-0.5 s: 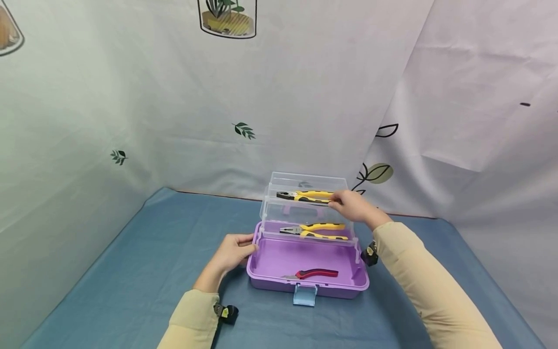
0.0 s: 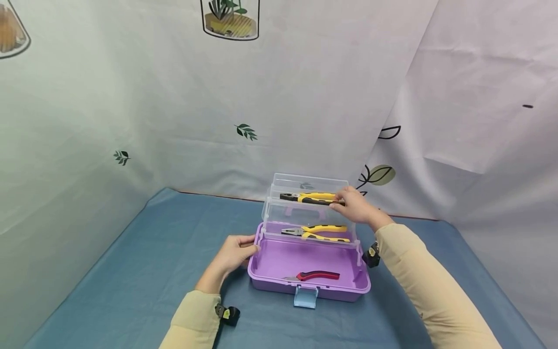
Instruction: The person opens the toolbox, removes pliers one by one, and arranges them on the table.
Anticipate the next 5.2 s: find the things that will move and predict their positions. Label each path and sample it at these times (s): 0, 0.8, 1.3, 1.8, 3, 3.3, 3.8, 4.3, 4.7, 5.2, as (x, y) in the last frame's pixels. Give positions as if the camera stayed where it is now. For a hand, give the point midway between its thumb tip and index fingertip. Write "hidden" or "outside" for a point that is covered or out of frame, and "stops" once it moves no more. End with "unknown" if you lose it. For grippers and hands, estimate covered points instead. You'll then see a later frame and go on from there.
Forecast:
yellow and black pliers: (310, 199) (310, 198) (311, 199) (312, 197) (314, 197) (315, 197) (316, 197) (323, 196) (328, 197) (334, 200)
right hand: (330, 206) (329, 205) (324, 200) (323, 202) (323, 203) (324, 203) (325, 203) (331, 204) (337, 207) (344, 210)

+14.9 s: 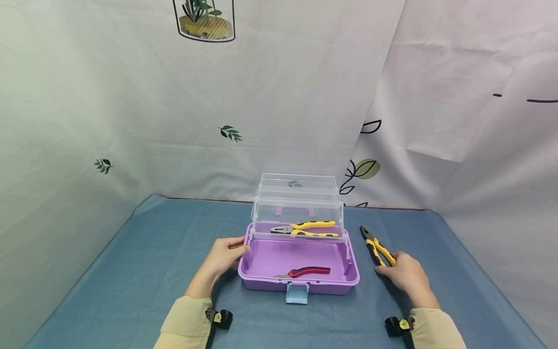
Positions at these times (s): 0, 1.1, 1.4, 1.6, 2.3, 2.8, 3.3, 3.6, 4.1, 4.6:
yellow and black pliers: (378, 248) (376, 248) (374, 249) (374, 251) (374, 263) stops
right hand: (386, 266) (384, 268) (384, 266) (382, 263) (379, 250) (370, 242) (361, 235) (358, 232) (351, 229) (344, 229)

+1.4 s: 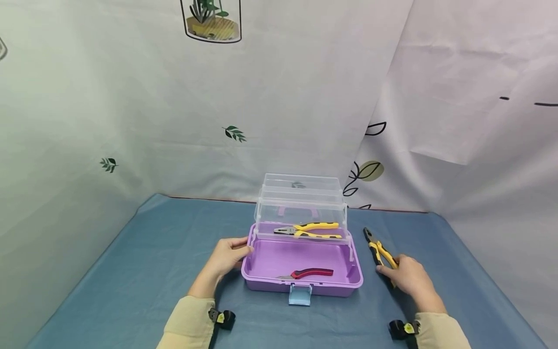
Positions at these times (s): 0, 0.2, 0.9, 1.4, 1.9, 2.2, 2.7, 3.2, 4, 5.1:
yellow and black pliers: (379, 251) (380, 253) (379, 265) (379, 265) (379, 265) (379, 265) (379, 265) (379, 265) (379, 265) hidden
right hand: (387, 268) (386, 265) (383, 252) (374, 245) (365, 237) (362, 234) (354, 231) (348, 231) (336, 233) (323, 232)

